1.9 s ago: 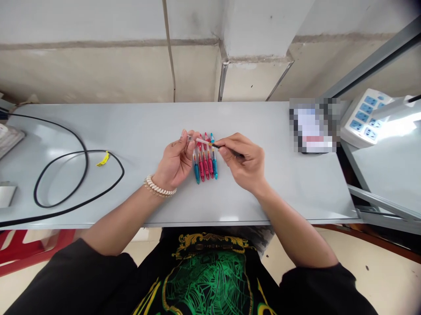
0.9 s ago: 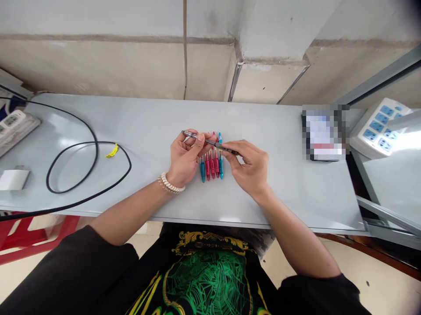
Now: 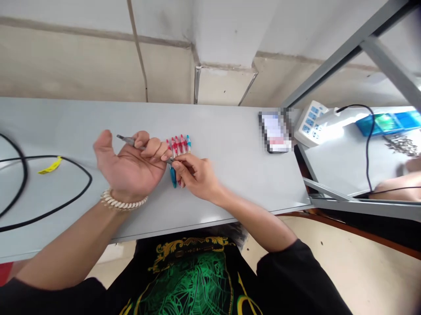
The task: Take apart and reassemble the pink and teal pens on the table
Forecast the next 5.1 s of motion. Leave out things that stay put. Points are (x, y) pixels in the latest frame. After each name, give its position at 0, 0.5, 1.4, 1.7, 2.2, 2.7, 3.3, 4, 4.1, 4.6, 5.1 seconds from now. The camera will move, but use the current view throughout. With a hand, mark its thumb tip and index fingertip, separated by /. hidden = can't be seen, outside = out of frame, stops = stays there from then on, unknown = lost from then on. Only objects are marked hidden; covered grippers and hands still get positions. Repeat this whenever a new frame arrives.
black and clear pen: (155, 153) (205, 130) (224, 131) stops
teal pen: (189, 147) (189, 147) (191, 145) (170, 147) (169, 145) (175, 149) (187, 152) (165, 155) (165, 155) (169, 151) (163, 149)
left hand: (117, 120)/(135, 149) (141, 126)/(166, 131) (180, 145)/(180, 134) (166, 136)/(166, 140) (163, 134)/(161, 139) (168, 136)/(167, 142) (127, 127)/(137, 129) (151, 131)/(162, 142) (159, 132)/(166, 145) (166, 136)/(166, 143) (164, 134)/(164, 142)
right hand: (173, 164)/(173, 167) (214, 139)/(212, 142) (198, 161)/(201, 159) (189, 153)/(188, 162) (188, 152)/(188, 144) (188, 153)/(184, 140) (193, 151)/(185, 150) (188, 159)/(177, 154) (188, 160)/(180, 151) (189, 154)/(188, 148) (188, 154)/(186, 149)

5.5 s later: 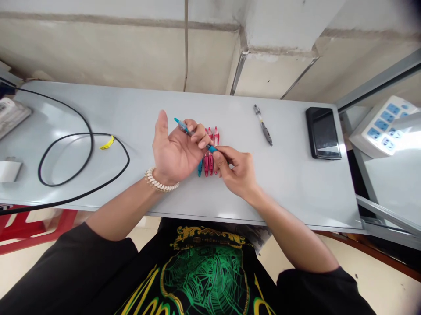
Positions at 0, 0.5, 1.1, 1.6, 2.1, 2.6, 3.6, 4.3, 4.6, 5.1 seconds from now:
teal pen: (203, 143) (224, 128) (255, 127) stops
pink pen: (216, 142) (216, 142) (224, 150) (223, 141) (209, 137) (209, 136) (221, 142) (213, 141) (212, 140) (207, 137)
left hand: (170, 105)/(192, 133) (179, 109)/(203, 121) (211, 146)/(215, 147) (212, 129)/(207, 118) (206, 127)/(198, 129) (206, 127)/(197, 128) (194, 118)/(201, 129) (210, 129)/(211, 135) (207, 127)/(207, 134) (209, 126)/(203, 132)
right hand: (213, 151)/(209, 155) (231, 142)/(229, 143) (218, 161)/(216, 163) (222, 153)/(223, 150) (221, 147)/(219, 147) (222, 147)/(222, 140) (227, 146)/(219, 143) (227, 143)/(226, 148) (223, 148)/(221, 149) (225, 143)/(222, 142)

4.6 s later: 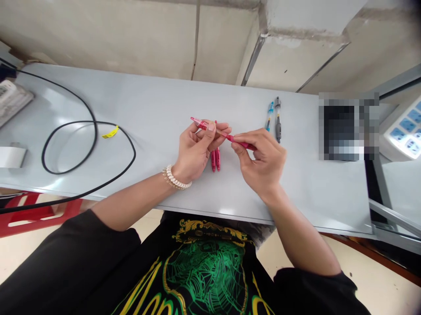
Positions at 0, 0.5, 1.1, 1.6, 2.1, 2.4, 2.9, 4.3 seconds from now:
pink pen: (222, 133) (217, 130) (221, 132) (219, 135) (209, 138) (208, 138) (257, 125) (265, 123)
pink pen: (217, 154) (217, 154) (217, 154) (217, 154) (217, 154) (217, 154) (217, 154) (219, 131)
left hand: (217, 119)/(216, 127) (219, 118)/(212, 125) (220, 122)/(214, 126) (224, 126)/(218, 130) (185, 96)/(203, 129) (181, 105)/(195, 129) (209, 116)/(206, 115) (214, 110)/(210, 121)
right hand: (233, 143)/(231, 144) (235, 138)/(231, 136) (237, 135)/(230, 143) (225, 143)/(222, 157) (217, 152)/(213, 159) (216, 154)/(213, 160) (246, 134)/(250, 124) (231, 142)/(230, 134)

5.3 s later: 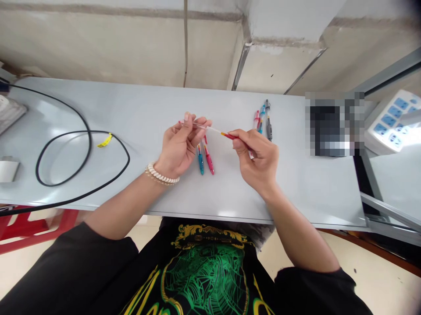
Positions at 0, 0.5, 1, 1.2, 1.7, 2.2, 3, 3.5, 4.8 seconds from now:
pink pen: (220, 133) (213, 137) (214, 137) (212, 138) (210, 137) (207, 140) (197, 138) (241, 130) (249, 125)
pink pen: (207, 152) (207, 152) (207, 152) (207, 152) (207, 152) (207, 152) (207, 152) (207, 152) (208, 134)
left hand: (191, 111)/(196, 120) (203, 117)/(205, 126) (205, 117)/(206, 127) (202, 116)/(204, 124) (201, 115)/(203, 124) (192, 108)/(203, 124) (162, 96)/(193, 129) (194, 114)/(195, 120) (196, 116)/(191, 119)
right hand: (233, 139)/(224, 138) (228, 147)/(219, 140) (230, 143)/(227, 143) (225, 146)/(222, 143) (225, 143)/(221, 152) (222, 144)/(221, 158) (213, 151)/(211, 157) (235, 142)/(232, 139) (218, 148)/(218, 140)

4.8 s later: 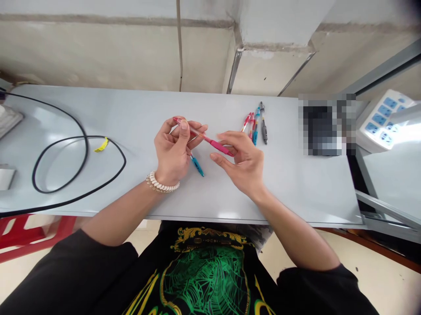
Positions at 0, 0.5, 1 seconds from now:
right hand: (214, 151)/(214, 143) (213, 150)/(213, 137) (227, 147)/(212, 143)

